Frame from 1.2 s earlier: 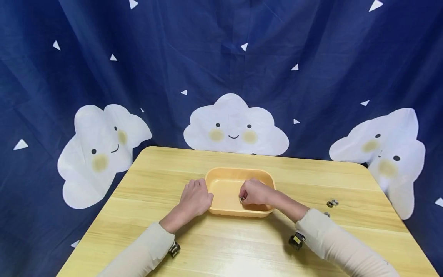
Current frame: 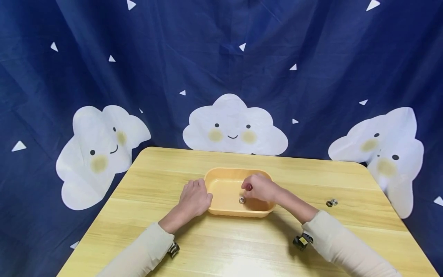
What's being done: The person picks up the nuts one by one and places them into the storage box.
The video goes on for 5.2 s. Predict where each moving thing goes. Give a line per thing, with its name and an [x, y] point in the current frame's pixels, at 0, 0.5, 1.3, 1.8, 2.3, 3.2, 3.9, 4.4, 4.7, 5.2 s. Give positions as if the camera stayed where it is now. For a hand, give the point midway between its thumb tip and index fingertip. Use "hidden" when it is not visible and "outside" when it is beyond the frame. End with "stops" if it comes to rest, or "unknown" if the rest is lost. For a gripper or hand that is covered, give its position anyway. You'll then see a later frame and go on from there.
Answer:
right hand: [243, 193] [247, 188] [261, 183] [271, 182] [282, 182] [301, 190] [303, 199] [305, 205] [304, 208] [304, 212]

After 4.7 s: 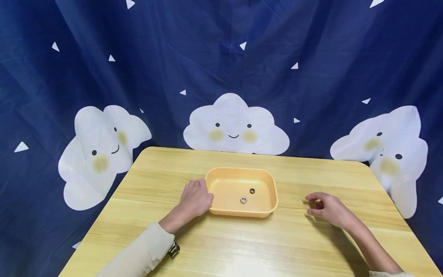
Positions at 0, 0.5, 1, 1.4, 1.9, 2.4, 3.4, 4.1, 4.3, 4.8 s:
small silver hex nut: [310, 212] [310, 212] [309, 211] [309, 210] [308, 211] [307, 211] [304, 207] [300, 192] [299, 188] [295, 182]
right hand: [306, 208] [306, 212] [307, 214] [306, 213] [307, 215] [307, 215] [303, 210] [297, 194] [297, 190] [293, 183]

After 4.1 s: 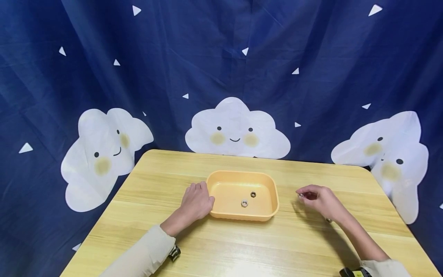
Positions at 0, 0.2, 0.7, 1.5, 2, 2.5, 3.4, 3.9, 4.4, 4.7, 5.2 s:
small silver hex nut: [301, 195] [300, 192] [296, 185] [286, 180] [278, 177] [269, 176] [255, 179] [248, 183] [245, 189] [243, 192] [242, 195]
right hand: [299, 197] [298, 193] [294, 187] [283, 183] [277, 180] [267, 179] [253, 182] [245, 188] [243, 193] [242, 195] [242, 198]

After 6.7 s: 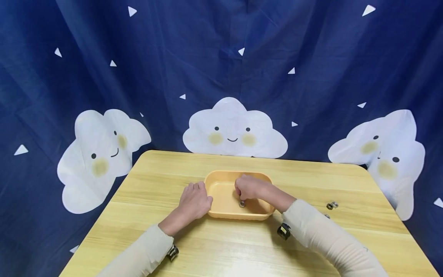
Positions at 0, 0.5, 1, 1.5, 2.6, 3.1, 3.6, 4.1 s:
right hand: [242, 198] [240, 198] [241, 194] [248, 191] [265, 188] [275, 189] [284, 190] [293, 192]

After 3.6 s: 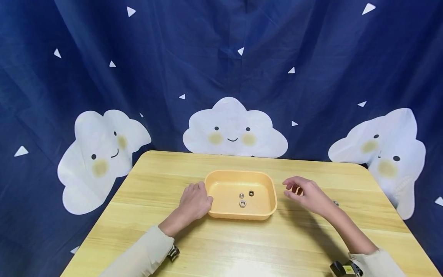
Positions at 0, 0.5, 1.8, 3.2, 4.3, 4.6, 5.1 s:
right hand: [284, 190] [294, 191] [320, 207] [327, 217] [328, 217] [327, 214] [325, 210]

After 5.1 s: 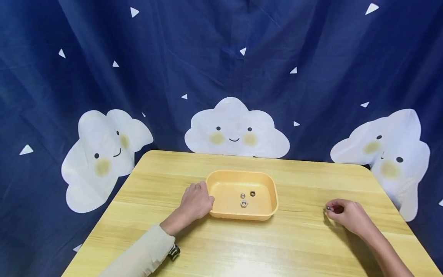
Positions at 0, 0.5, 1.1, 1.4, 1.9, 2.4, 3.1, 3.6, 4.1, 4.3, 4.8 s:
silver hex nut: [329, 209] [322, 201] [309, 192] [302, 187] [294, 184] [283, 183] [266, 181] [261, 186] [256, 193] [254, 196] [251, 202]
right hand: [327, 211] [320, 204] [307, 192] [300, 189] [293, 185] [282, 185] [266, 184] [260, 189] [255, 196] [253, 200] [254, 207]

